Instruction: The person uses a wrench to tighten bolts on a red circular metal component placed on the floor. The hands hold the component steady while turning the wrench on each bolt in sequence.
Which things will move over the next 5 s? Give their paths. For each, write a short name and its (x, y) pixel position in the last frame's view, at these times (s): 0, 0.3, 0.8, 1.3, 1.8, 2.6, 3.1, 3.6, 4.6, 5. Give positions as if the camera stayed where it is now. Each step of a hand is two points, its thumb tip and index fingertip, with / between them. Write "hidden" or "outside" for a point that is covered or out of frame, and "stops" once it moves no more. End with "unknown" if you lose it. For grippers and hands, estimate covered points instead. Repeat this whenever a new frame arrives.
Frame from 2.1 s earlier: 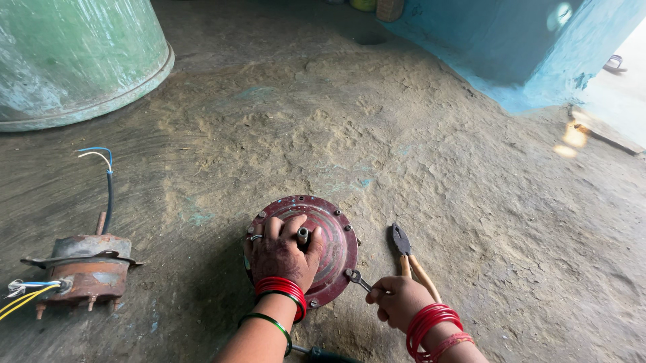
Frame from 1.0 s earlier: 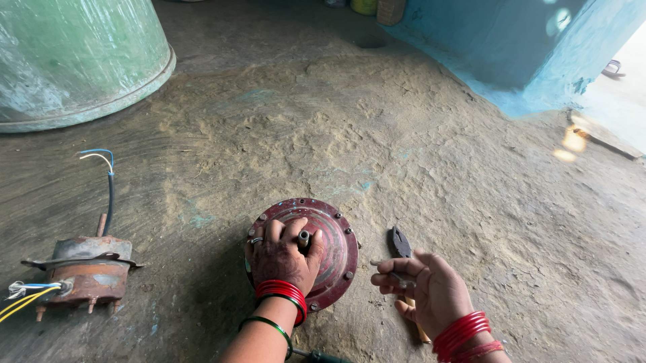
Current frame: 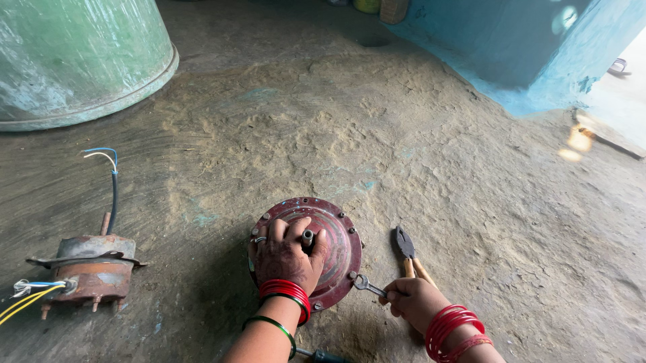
metal open-ended wrench: (382, 292) (378, 289) (364, 301) (344, 313) (375, 294) (362, 298) (346, 301) (353, 303) (376, 286) (372, 291)
right hand: (389, 293)/(384, 304) (382, 290)/(380, 299) (368, 302)/(366, 320) (344, 314)/(337, 327) (377, 294)/(371, 306) (361, 299)/(359, 316) (342, 301)/(334, 315) (353, 298)/(349, 307) (383, 288)/(377, 292) (381, 295)/(376, 306)

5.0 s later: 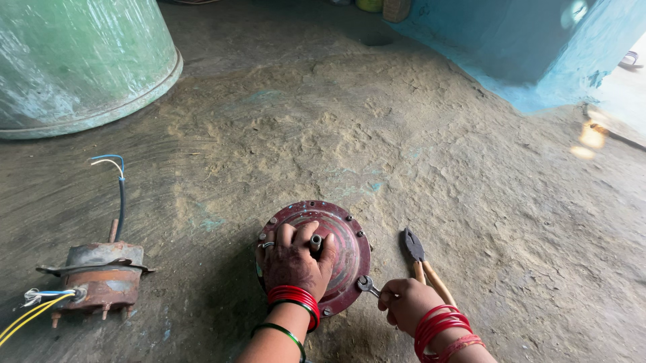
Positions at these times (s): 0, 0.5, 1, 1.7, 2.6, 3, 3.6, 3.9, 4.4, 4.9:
metal open-ended wrench: (380, 295) (363, 303) (341, 304) (394, 292) (386, 287) (382, 297) (332, 320) (364, 301) (388, 290) (382, 291)
right hand: (389, 299)/(384, 310) (365, 305)/(360, 320) (343, 300)/(331, 306) (399, 296)/(399, 290) (387, 290)/(391, 289) (386, 305)/(381, 307) (332, 307)/(330, 314) (360, 296)/(353, 301) (390, 293)/(387, 297) (384, 294)/(381, 299)

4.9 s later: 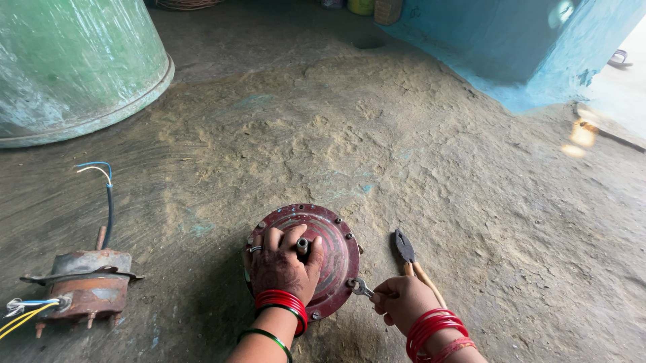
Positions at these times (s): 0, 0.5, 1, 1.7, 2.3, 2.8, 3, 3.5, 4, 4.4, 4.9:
metal open-ended wrench: (374, 295) (374, 289) (376, 281) (368, 294) (337, 320) (377, 291) (377, 290) (370, 294) (323, 328) (380, 301) (391, 275)
right hand: (376, 299)/(374, 303) (378, 291)/(375, 294) (384, 284)/(380, 289) (369, 303)/(366, 309) (337, 303)/(329, 315) (377, 295)/(374, 305) (375, 294)/(373, 305) (371, 298)/(367, 308) (313, 319)/(312, 336) (369, 289)/(363, 296) (390, 261)/(392, 275)

